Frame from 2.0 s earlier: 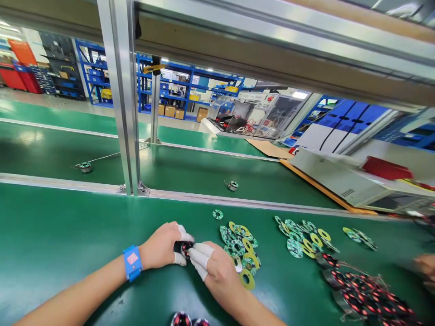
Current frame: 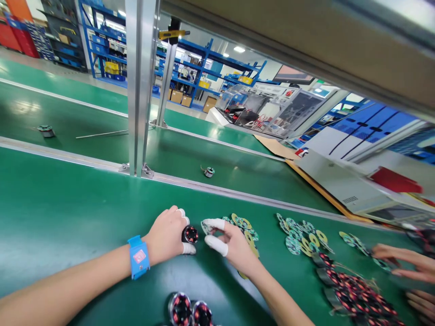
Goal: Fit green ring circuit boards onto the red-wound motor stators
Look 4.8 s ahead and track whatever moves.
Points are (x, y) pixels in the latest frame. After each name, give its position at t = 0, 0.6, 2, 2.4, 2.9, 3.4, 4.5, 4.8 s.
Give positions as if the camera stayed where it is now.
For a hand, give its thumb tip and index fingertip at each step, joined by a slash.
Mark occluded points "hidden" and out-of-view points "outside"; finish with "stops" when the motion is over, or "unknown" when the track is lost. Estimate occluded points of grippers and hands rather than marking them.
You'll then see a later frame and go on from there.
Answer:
red-wound motor stator: (190, 235) (190, 235) (193, 239) (193, 240) (192, 240) (192, 239) (199, 241) (197, 239)
green ring circuit board: (207, 227) (194, 234) (197, 239) (197, 241) (195, 240) (196, 237) stops
left hand: (194, 254)/(184, 234) (200, 247)/(183, 236) (194, 247)/(186, 241) (193, 246)/(185, 242) (190, 246)/(188, 241) (195, 254)/(186, 239) (190, 250)/(189, 255) (190, 252)/(187, 256)
right hand: (204, 236)/(201, 226) (196, 241)/(190, 227) (198, 246)/(192, 239) (199, 248)/(192, 238) (196, 247)/(193, 238) (205, 233)/(203, 235) (198, 244)/(195, 229) (198, 244)/(194, 229)

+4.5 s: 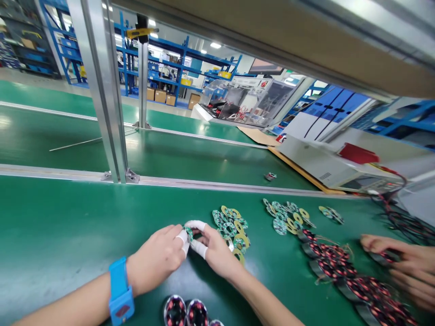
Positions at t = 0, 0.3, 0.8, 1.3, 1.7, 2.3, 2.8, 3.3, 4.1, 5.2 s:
red-wound motor stator: (190, 238) (187, 232) (175, 213) (169, 218) (171, 219) (180, 213) (191, 218) (188, 216) (181, 214) (160, 164)
green ring circuit board: (189, 235) (187, 229) (176, 207) (170, 212) (172, 211) (183, 204) (193, 213) (190, 211) (182, 211) (160, 161)
left hand: (181, 249)/(180, 254) (181, 251)/(179, 255) (189, 251)/(182, 230) (188, 249)/(183, 242) (190, 252)/(181, 243) (189, 249)/(180, 245) (180, 250)/(181, 257) (185, 253)/(184, 256) (181, 248)/(187, 252) (168, 166)/(163, 156)
right hand: (188, 242)/(184, 228) (188, 242)/(183, 228) (187, 242)/(183, 219) (183, 242)/(182, 229) (181, 242)/(182, 231) (186, 243)/(182, 232) (189, 247)/(185, 229) (191, 246)/(184, 231) (201, 233)/(194, 221) (196, 301)/(187, 308)

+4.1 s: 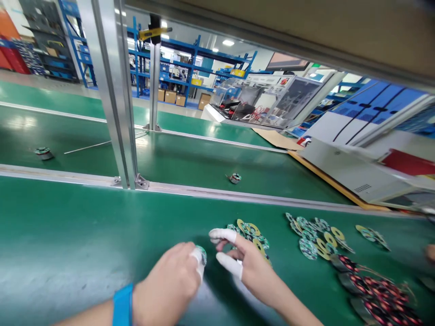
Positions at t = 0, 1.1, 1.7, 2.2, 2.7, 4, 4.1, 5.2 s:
red-wound motor stator: (200, 258) (170, 172) (35, 159) stops
green ring circuit board: (201, 255) (170, 169) (34, 153) stops
green ring circuit board: hidden hidden hidden hidden hidden (210, 238) (209, 238) (200, 246)
left hand: (192, 270)/(199, 274) (178, 172)/(172, 162) (195, 273)/(209, 238) (192, 260)/(206, 252) (193, 259)/(208, 248) (204, 236)/(202, 249) (203, 236)/(200, 251) (204, 262)/(190, 248)
right hand: (216, 255)/(207, 239) outside (206, 261)/(196, 247) (198, 300)/(191, 290) (199, 291)/(192, 285) (212, 241)/(208, 229) (209, 246)/(205, 230) (202, 256)/(196, 239)

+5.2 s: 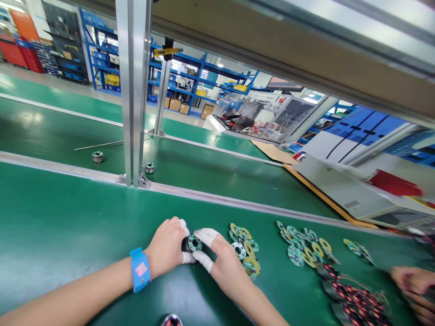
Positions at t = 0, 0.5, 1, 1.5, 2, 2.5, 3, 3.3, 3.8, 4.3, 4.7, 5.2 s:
red-wound motor stator: (190, 244) (190, 245) (191, 245) (191, 246) (192, 248) (195, 250) (194, 249) (194, 250) (192, 250) (193, 248) (195, 250) (196, 250)
green ring circuit board: (195, 243) (195, 244) (196, 244) (197, 245) (198, 246) stops
left hand: (198, 258)/(185, 245) (195, 258)/(185, 246) (194, 259)/(187, 247) (195, 260)/(189, 247) (198, 259)/(188, 249) (199, 256)/(189, 252) (199, 256)/(188, 253) (199, 258)/(190, 252) (200, 256)/(191, 253) (197, 260)/(188, 250) stops
right hand: (197, 252)/(192, 236) (195, 251)/(192, 235) (198, 254)/(192, 249) (199, 254)/(193, 247) (200, 256)/(201, 258) (204, 261)/(206, 261) (204, 260)/(208, 263) (204, 258)/(206, 260) (204, 261)/(205, 262) (202, 254)/(198, 240) (206, 242)/(206, 251) (204, 240)/(207, 252)

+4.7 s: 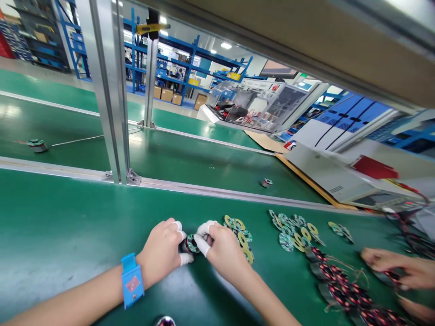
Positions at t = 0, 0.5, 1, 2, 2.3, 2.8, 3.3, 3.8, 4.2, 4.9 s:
left hand: (190, 257)/(183, 245) (192, 255)/(183, 245) (192, 258)/(183, 247) (193, 267)/(187, 253) (191, 266)/(189, 248) (186, 258)/(185, 247) (190, 258)/(182, 248) (191, 258)/(180, 247) (195, 260)/(184, 248) (195, 254)/(182, 247)
right hand: (200, 237)/(200, 246) (198, 235)/(201, 247) (195, 238)/(196, 238) (188, 252)/(188, 249) (190, 237)/(197, 250) (193, 251)/(189, 237) (192, 252)/(189, 243) (187, 251)/(181, 237) (188, 253)/(189, 249) (188, 252)/(189, 251)

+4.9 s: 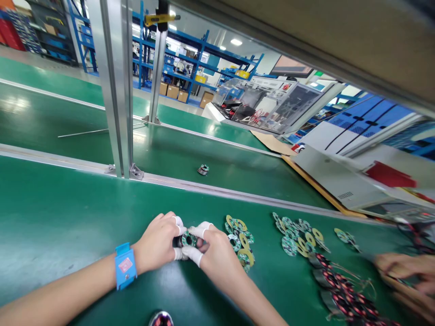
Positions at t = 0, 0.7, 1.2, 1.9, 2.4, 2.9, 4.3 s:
red-wound motor stator: (182, 240) (182, 243) (182, 247) (189, 250) (189, 254) (186, 249) (185, 242)
green ring circuit board: (189, 238) (189, 241) (193, 252) (196, 249) hidden hidden (190, 247)
left hand: (195, 252)/(182, 244) (191, 255)/(184, 244) (185, 258)/(185, 243) (187, 255)/(187, 246) (189, 263)/(183, 248) (191, 263)/(182, 244) (185, 257)/(179, 239)
right hand: (188, 250)/(189, 249) (189, 252)/(186, 243) (190, 271)/(184, 248) (192, 256)/(192, 255) (189, 258)/(186, 263) (180, 255)/(181, 257) (190, 242)/(186, 244)

